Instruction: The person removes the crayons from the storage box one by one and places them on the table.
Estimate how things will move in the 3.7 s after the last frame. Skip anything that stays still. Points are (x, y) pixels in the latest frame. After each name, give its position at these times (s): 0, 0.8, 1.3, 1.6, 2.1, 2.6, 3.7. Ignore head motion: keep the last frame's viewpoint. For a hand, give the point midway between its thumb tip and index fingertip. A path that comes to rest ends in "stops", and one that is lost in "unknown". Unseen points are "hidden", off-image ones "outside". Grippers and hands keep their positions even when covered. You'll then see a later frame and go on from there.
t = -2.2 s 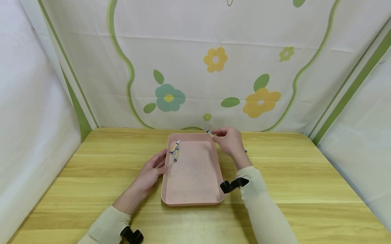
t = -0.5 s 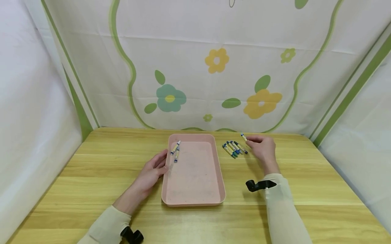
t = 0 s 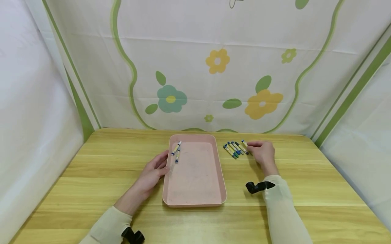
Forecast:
right hand: (248, 146) (246, 147) (247, 145) (247, 143) (243, 139) (238, 138) (222, 137)

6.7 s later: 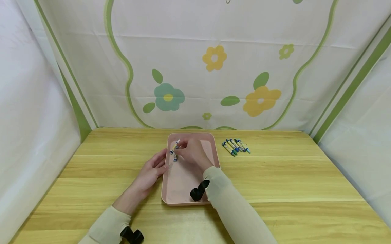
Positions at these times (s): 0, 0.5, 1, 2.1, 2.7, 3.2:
gray crayon with yellow wrapper: (176, 155) (176, 154) (180, 153) (181, 147) (184, 144) (189, 139)
right hand: (174, 150) (174, 152) (179, 151) (182, 151) (185, 148) (187, 141)

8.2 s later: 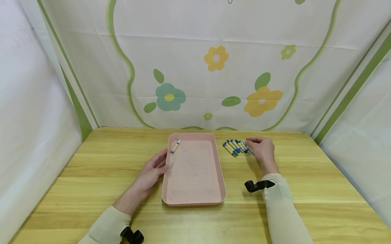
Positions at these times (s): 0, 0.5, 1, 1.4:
right hand: (247, 140) (241, 137) (233, 135) (224, 133)

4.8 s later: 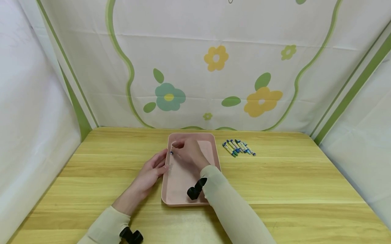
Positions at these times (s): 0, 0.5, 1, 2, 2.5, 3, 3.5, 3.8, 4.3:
white crayon with yellow wrapper: (175, 148) (176, 148) (177, 148) (179, 146) (178, 147) (178, 141) (179, 136) (186, 130) (200, 129)
right hand: (170, 148) (170, 148) (175, 151) (180, 148) (179, 150) (177, 143) (179, 137) (187, 132) (201, 131)

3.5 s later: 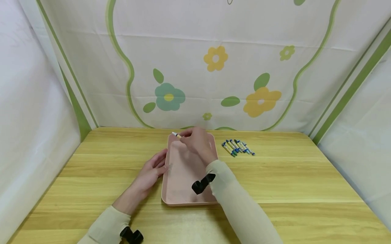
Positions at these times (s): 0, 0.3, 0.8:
white crayon with yellow wrapper: (178, 136) (185, 130) (199, 129)
right hand: (179, 137) (187, 132) (201, 131)

